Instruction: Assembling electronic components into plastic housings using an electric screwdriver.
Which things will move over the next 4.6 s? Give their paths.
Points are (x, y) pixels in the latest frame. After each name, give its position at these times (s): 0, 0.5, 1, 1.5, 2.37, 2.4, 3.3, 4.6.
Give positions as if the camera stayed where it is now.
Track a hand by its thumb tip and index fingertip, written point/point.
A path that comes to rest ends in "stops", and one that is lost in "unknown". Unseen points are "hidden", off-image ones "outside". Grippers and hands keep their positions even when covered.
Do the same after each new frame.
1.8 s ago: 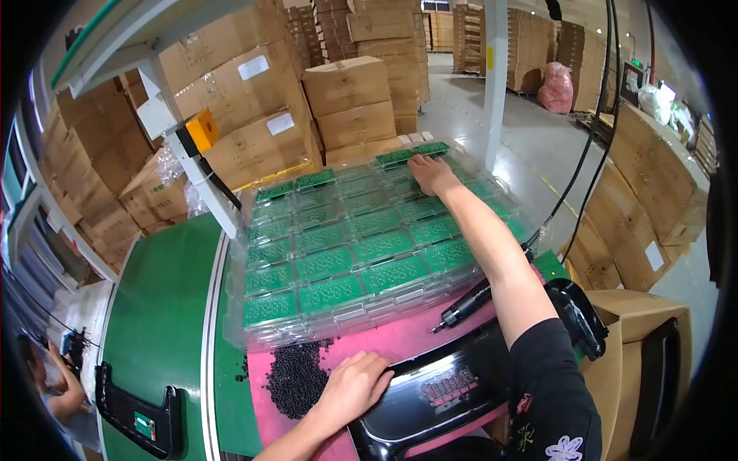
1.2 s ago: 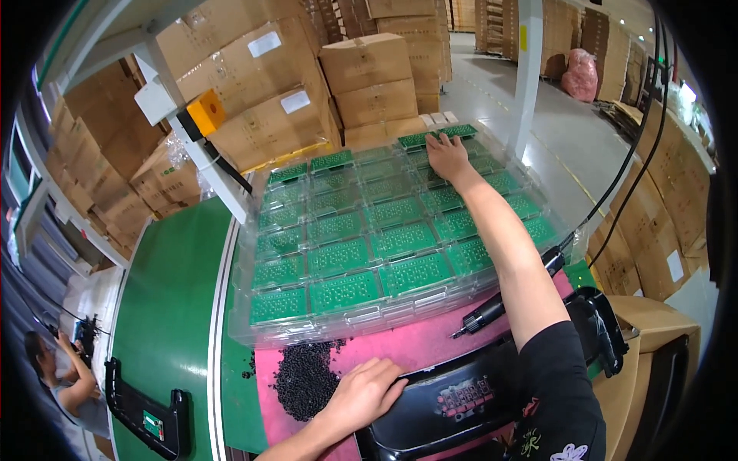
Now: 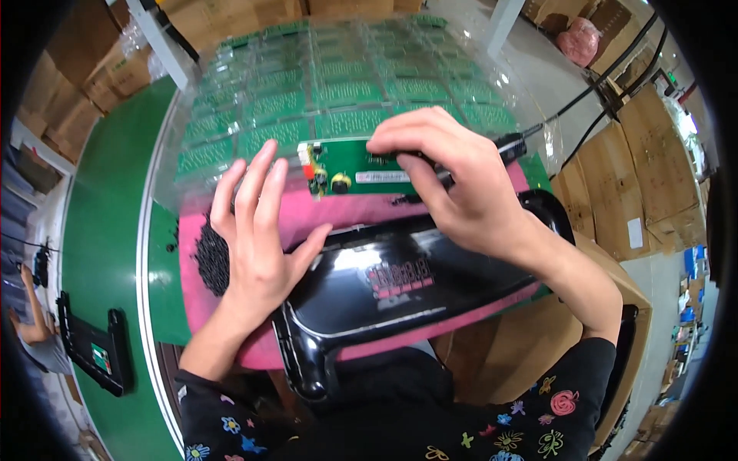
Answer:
green circuit board: (363, 167) (406, 255) (406, 308) (397, 266) (397, 265) (397, 265) (390, 266) (378, 249)
black electric screwdriver: (490, 156) (490, 156) (490, 156) (490, 156) (490, 156) (490, 156) (490, 156) (465, 198)
left hand: (310, 224)/(283, 160) (343, 262)/(365, 221) (362, 329)/(376, 279) (356, 307)/(359, 253) (351, 310)/(359, 249) (351, 310)/(358, 249) (353, 307)/(360, 248) (357, 277)/(356, 232)
right hand: (408, 158)/(382, 145) (448, 250)/(430, 236) (461, 311)/(454, 284) (439, 291)/(427, 238) (437, 289)/(425, 238) (437, 289)/(424, 237) (440, 291)/(426, 239) (555, 138)/(493, 125)

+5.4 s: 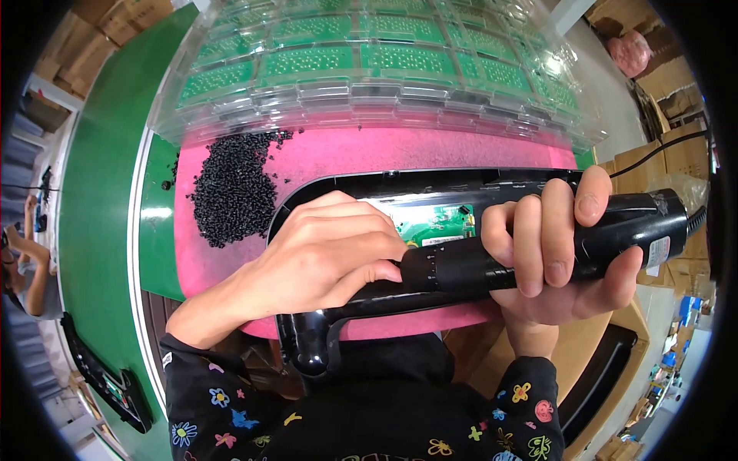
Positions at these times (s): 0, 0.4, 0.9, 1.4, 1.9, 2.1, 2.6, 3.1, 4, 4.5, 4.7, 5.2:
black electric screwdriver: (542, 244) (556, 255) (543, 259) (544, 274) (593, 219) (586, 215) (588, 209) (587, 209) (576, 203) (525, 262) (525, 266) (530, 236)
left hand: (400, 273)/(393, 253) (392, 254)/(391, 240) (390, 264)/(389, 238) (389, 258)/(387, 241) (376, 252)/(383, 233) (383, 262)/(378, 248) (385, 268)/(375, 257) (383, 264)/(366, 253) (385, 265)/(381, 252) (389, 262)/(389, 244) (390, 257)/(388, 240) (384, 238)/(377, 226)
right hand: (649, 256)/(594, 205) (664, 291)/(632, 229) (657, 297)/(634, 239) (640, 346)/(634, 270) (638, 234)/(588, 171) (612, 221)/(565, 161) (614, 211)/(567, 159) (617, 211)/(567, 161) (584, 207)/(546, 164) (621, 344)/(625, 249) (617, 351)/(626, 256) (624, 297)/(607, 210)

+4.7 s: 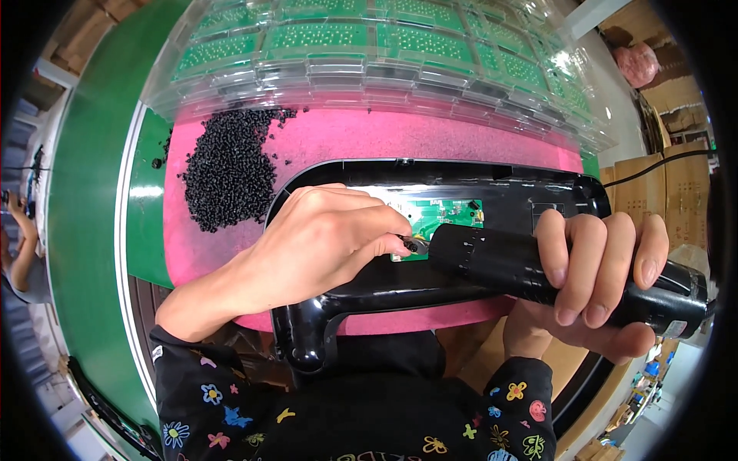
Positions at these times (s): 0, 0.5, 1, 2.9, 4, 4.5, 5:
black electric screwdriver: (559, 274) (566, 244) (558, 228) (544, 283) (577, 283) (607, 263) (601, 258)
left hand: (400, 251)/(399, 233) (393, 230)/(387, 217) (393, 227)/(379, 213) (392, 236)/(393, 220) (408, 282)/(404, 254) (386, 260)/(394, 228) (376, 207)/(384, 182)
right hand: (633, 363)/(648, 272) (644, 311)/(634, 224) (575, 261)/(554, 173) (507, 403)/(490, 280) (657, 344)/(640, 273) (616, 314)/(604, 236) (612, 300)/(588, 224)

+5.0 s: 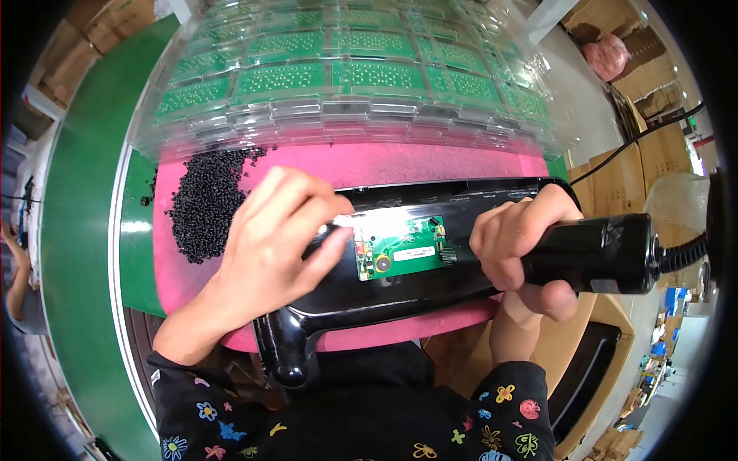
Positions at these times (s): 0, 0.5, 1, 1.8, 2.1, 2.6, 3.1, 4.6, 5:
black plastic housing: (415, 254) (417, 265) (442, 277) (67, 281) (62, 259) hidden hidden (67, 322) (67, 322)
green circuit board: (400, 247) (399, 267) (388, 298) (66, 289) hidden hidden hidden (67, 331) (67, 331)
black electric screwdriver: (559, 254) (519, 152) stops
black plastic housing: hidden hidden hidden hidden hidden (539, 365) (539, 365) (525, 288) (479, 240)
left hand: (339, 232)/(342, 209) (331, 233)/(322, 223) (267, 292)/(271, 267) (71, 336)/(70, 318) (56, 289)/(58, 280) unknown
right hand: (560, 292)/(531, 224) (564, 175)/(600, 147) (495, 442)/(495, 443) outside/(521, 448) (578, 446)/(592, 430) (612, 330)/(615, 327) (545, 356)/(545, 347) (484, 351)/(496, 358) (339, 105)/(361, 96)

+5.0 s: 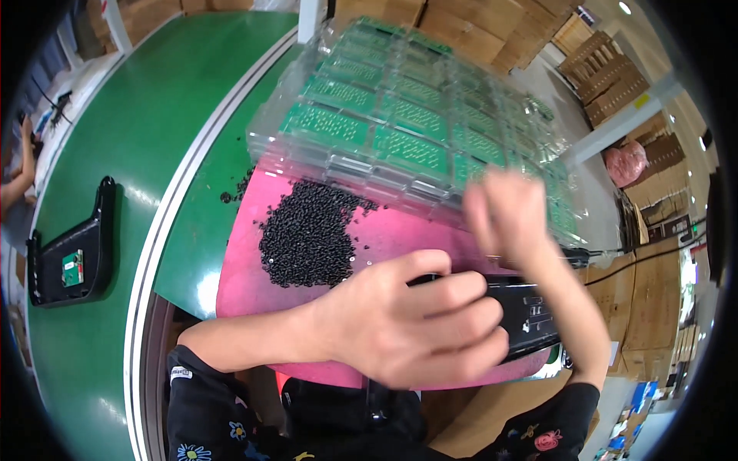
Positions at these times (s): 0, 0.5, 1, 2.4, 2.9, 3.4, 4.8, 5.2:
green circuit board: (540, 108) (499, 78) (455, 51) (464, 306) (450, 321) (446, 308) (460, 305) (460, 305)
left hand: (460, 334)/(493, 334) (467, 346)/(466, 342) (471, 353)/(477, 324) (431, 320)/(476, 279) (411, 340)/(448, 296) (409, 333)/(438, 283) (400, 210)/(405, 199) (371, 182)/(371, 168)
right hand: (468, 196)/(484, 195) (462, 61)/(455, 48) (474, 60)/(463, 48) (523, 322)/(531, 308) (484, 352)/(504, 309) (477, 333)/(495, 292) (492, 424)/(492, 442) (497, 434)/outside

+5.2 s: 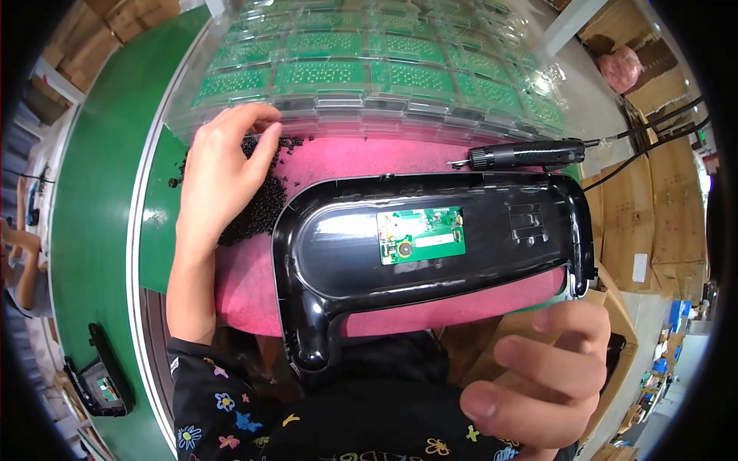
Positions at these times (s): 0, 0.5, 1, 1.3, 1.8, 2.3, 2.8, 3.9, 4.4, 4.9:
black electric screwdriver: (525, 154) (525, 154) (525, 117) (515, 156) (527, 204) (522, 215) (547, 225) (567, 185) (565, 187) (563, 177)
left hand: (276, 127)/(274, 114) (267, 167)/(271, 144) (274, 142)/(273, 131) (351, 190)/(355, 174) (371, 212)/(378, 196) (380, 247)/(381, 231) (387, 245)/(387, 233) (371, 247)/(389, 231) (363, 257)/(393, 232) (365, 256)/(395, 231)
right hand: (480, 404)/outside (571, 150)/(576, 135) (536, 96)/(528, 83) (593, 138)/(552, 99) (633, 229)/(598, 149) (605, 260)/(577, 172) (636, 273)/(627, 196) (579, 189)/(564, 145) (562, 191)/(547, 148) (531, 187)/(523, 153)

